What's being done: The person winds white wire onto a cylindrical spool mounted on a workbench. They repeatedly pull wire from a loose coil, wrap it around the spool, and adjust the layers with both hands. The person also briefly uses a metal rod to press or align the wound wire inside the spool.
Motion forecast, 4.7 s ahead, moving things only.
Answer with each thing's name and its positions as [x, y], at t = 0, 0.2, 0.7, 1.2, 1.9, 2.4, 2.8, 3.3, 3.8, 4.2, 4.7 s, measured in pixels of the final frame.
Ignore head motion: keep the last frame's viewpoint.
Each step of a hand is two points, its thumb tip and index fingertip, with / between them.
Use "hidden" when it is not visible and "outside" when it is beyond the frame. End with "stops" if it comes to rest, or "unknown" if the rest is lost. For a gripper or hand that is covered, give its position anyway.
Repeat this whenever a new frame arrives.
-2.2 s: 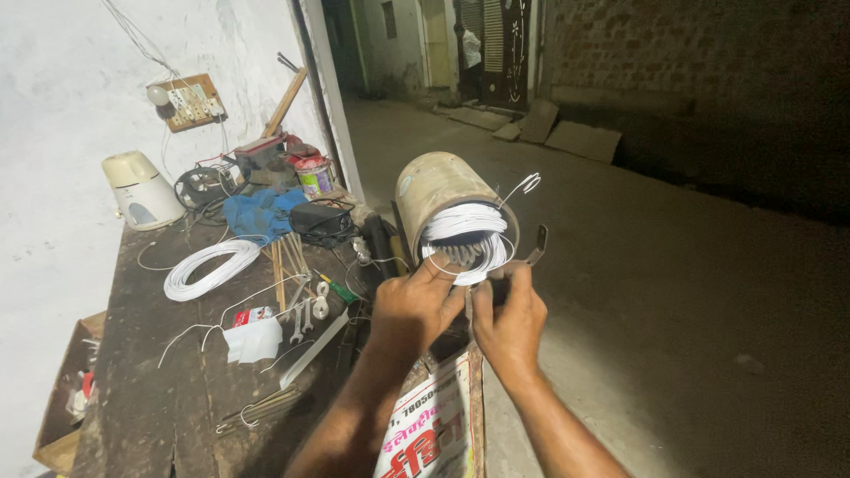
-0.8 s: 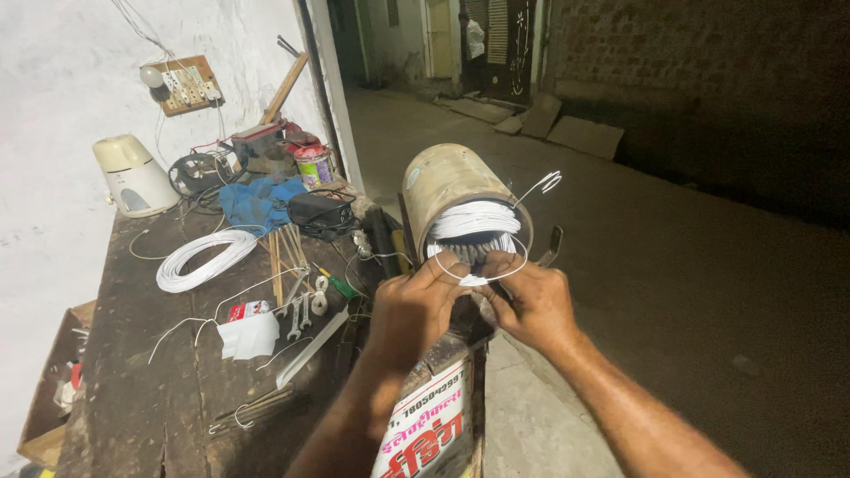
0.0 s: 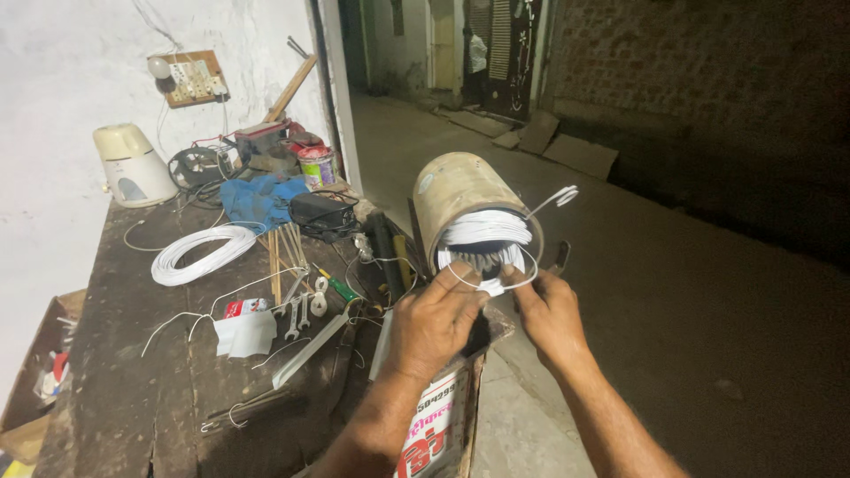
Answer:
white wire coil: [491, 284] [491, 283] [491, 299] [491, 289] [496, 289] [496, 290] [499, 285] [499, 287] [519, 281] [507, 286] [453, 262]
left hand: [483, 298]/[480, 288] [483, 299]/[478, 285] [467, 320]/[456, 291] [458, 313]/[452, 296] [461, 301]/[464, 285] [470, 305]/[454, 288] [481, 302]/[467, 284] [480, 303]/[473, 282] [507, 323]/[501, 284] [514, 308]/[500, 296] [493, 302]/[493, 297]
right hand: [508, 267]/[511, 284] [508, 271]/[504, 273] [542, 305]/[549, 269] [519, 332]/[528, 318] [529, 303]/[545, 295] [520, 299]/[532, 291] [526, 284]/[526, 281] [513, 299]/[513, 289] [544, 299]/[549, 276] [532, 294]/[511, 272] [533, 288]/[513, 272]

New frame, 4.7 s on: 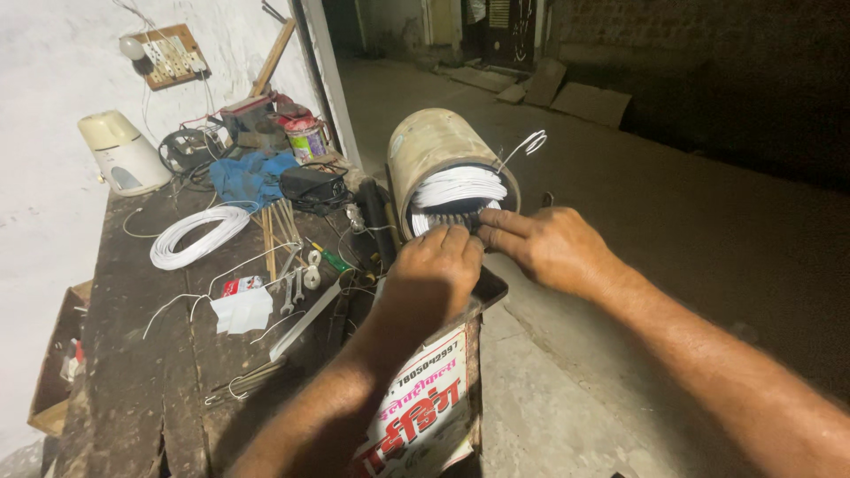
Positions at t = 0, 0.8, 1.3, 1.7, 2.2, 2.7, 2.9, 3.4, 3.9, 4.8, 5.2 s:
white wire coil: [424, 226] [425, 226] [422, 227] [453, 257] stops
thin metal rod: hidden hidden hidden hidden hidden hidden hidden hidden hidden [451, 385] [529, 266]
bundle of thin rods: [247, 382] [247, 382] [247, 382] [247, 382] [253, 386] [259, 390] [261, 392] [256, 391] [243, 394] [221, 398] [221, 398]
left hand: [464, 265]/[463, 260] [463, 262]/[464, 257] [464, 284]/[471, 258] [447, 392]/[437, 390] [293, 352]/[274, 333] [264, 320]/[261, 320] [232, 413]/[238, 397] [278, 391]/[279, 385] [285, 391]/[285, 368] [411, 361]/[413, 366] [492, 287]/[473, 258]
right hand: [512, 248]/[491, 233] [509, 253]/[487, 234] [514, 269]/[490, 237] [505, 301]/[486, 243] [488, 456]/[478, 444] outside outside outside outside [485, 423]/[485, 398] [560, 311]/[563, 285]

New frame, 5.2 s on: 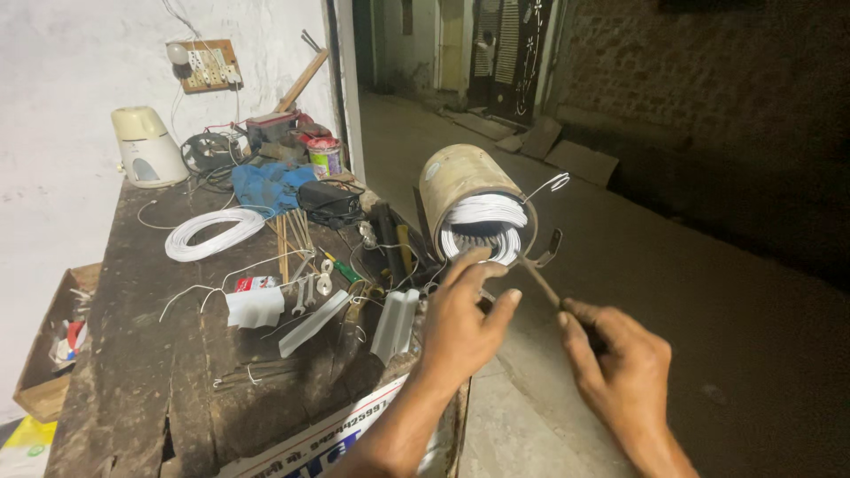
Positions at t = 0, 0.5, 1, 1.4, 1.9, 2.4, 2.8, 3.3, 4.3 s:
white wire coil: [494, 256] [454, 255] [456, 261] [458, 263] [459, 263] [460, 263] [466, 261] [464, 258] [458, 258]
thin metal rod: [543, 285] [537, 264] [522, 255] [518, 254] [516, 256] [518, 253] [519, 248] hidden hidden
left hand: [513, 298]/[499, 274] [517, 296]/[516, 283] [503, 304]/[502, 290] [501, 308]/[503, 278] [499, 308]/[506, 283] [505, 313]/[507, 270] [517, 304]/[513, 260] [523, 294]/[511, 274] [494, 279]/[491, 270]
right hand: [566, 324]/[569, 304] [560, 297]/[564, 283] [535, 281]/[542, 270] [522, 272]/[532, 260] [529, 278]/[536, 272] [528, 273]/[535, 265] [530, 256]/[535, 259] [534, 273]/[545, 212] [514, 244]/[532, 215]

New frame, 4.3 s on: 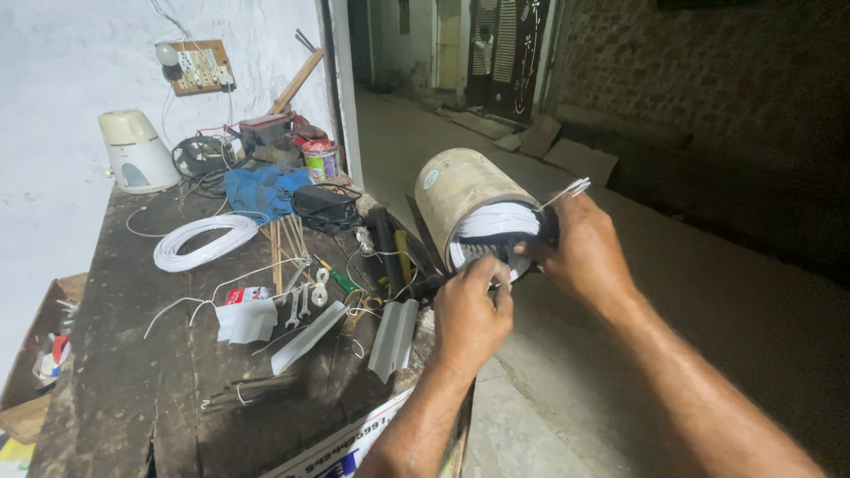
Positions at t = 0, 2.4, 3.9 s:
beige cylindrical motor stator (spool): [478, 210] [496, 210] [496, 210]
white wire coil: [464, 260] [506, 269] [506, 269]
bundle of thin rods: [248, 392] [248, 392] [284, 393]
left hand: [505, 285]/[501, 276] [285, 365]/[288, 346] [280, 404]/[282, 391]
right hand: [526, 245]/[546, 213] outside [320, 400]/[315, 381]

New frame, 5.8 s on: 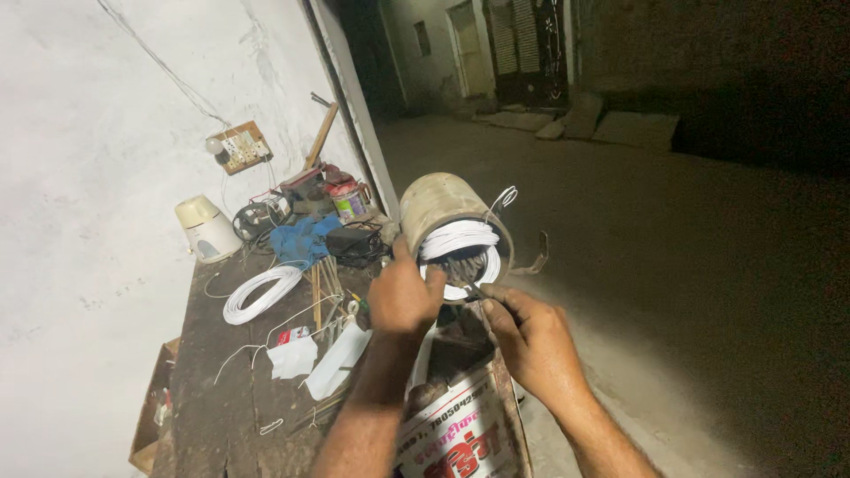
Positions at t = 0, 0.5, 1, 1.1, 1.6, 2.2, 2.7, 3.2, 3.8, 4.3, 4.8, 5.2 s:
beige cylindrical motor stator (spool): [450, 230] [452, 228] [446, 231] [448, 231] [451, 230] [446, 230] [443, 230] [437, 232] [435, 218] [435, 238] [421, 245] [405, 235]
white wire coil: [460, 291] [460, 291] [460, 291] [460, 291] [460, 291] hidden hidden hidden [412, 269] [424, 282] [413, 286] [406, 287]
thin metal rod: [473, 287] [452, 277] [442, 267] [430, 285] [425, 272] [427, 275] [423, 279] hidden hidden hidden hidden hidden
left hand: [436, 269]/[398, 238] [433, 271]/[397, 236] [419, 279]/[397, 233] [419, 278]/[397, 232] [418, 286]/[409, 240] [417, 277]/[397, 236] [418, 281]/[395, 239] [413, 283]/[391, 242] [382, 265]/[386, 240] [393, 275]/[387, 271] [378, 280]/[376, 279] [357, 269]/[363, 275]
right hand: [489, 307]/[484, 293] [464, 291]/[458, 285] [444, 272]/[443, 276] [438, 277]/[438, 276] [429, 276]/[431, 274] [432, 285]/[433, 274] [428, 275]/[441, 277] [446, 272]/[459, 268] [446, 307]/[428, 275] [436, 292]/[432, 277] [434, 310]/[425, 285] [431, 303]/[427, 289]

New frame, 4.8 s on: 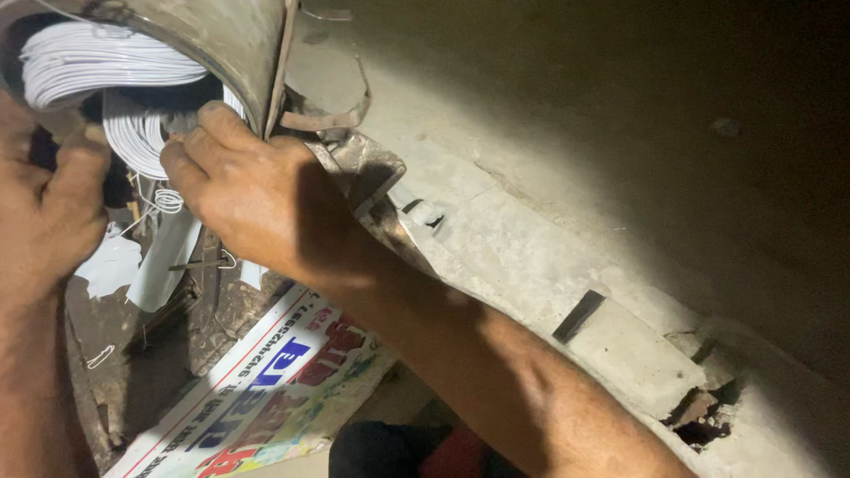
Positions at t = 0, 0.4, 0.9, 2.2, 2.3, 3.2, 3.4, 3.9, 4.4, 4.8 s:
beige cylindrical motor stator (spool): [153, 53] [111, 35] [153, 57] [142, 52] [165, 62] [77, 36] stops
white wire coil: [137, 146] [67, 192] [135, 161] outside outside hidden hidden outside outside outside
left hand: [92, 143]/[95, 139] [69, 124]/[92, 135] [134, 162]/[69, 117] [154, 164]/outside [179, 167]/[110, 140] [174, 213]/[152, 165] [131, 225]/[121, 166] [185, 187]/[153, 134] [198, 215]/[171, 170] [183, 205]/[173, 165]
right hand: [218, 182]/[180, 138] [191, 174]/[178, 146] [208, 176]/[217, 167] [234, 192]/[215, 182] [241, 226]/[171, 190] [183, 213]/[177, 172] [202, 223]/[205, 157] [237, 186]/[244, 157] [225, 211]/[208, 167] [225, 191]/[204, 157]

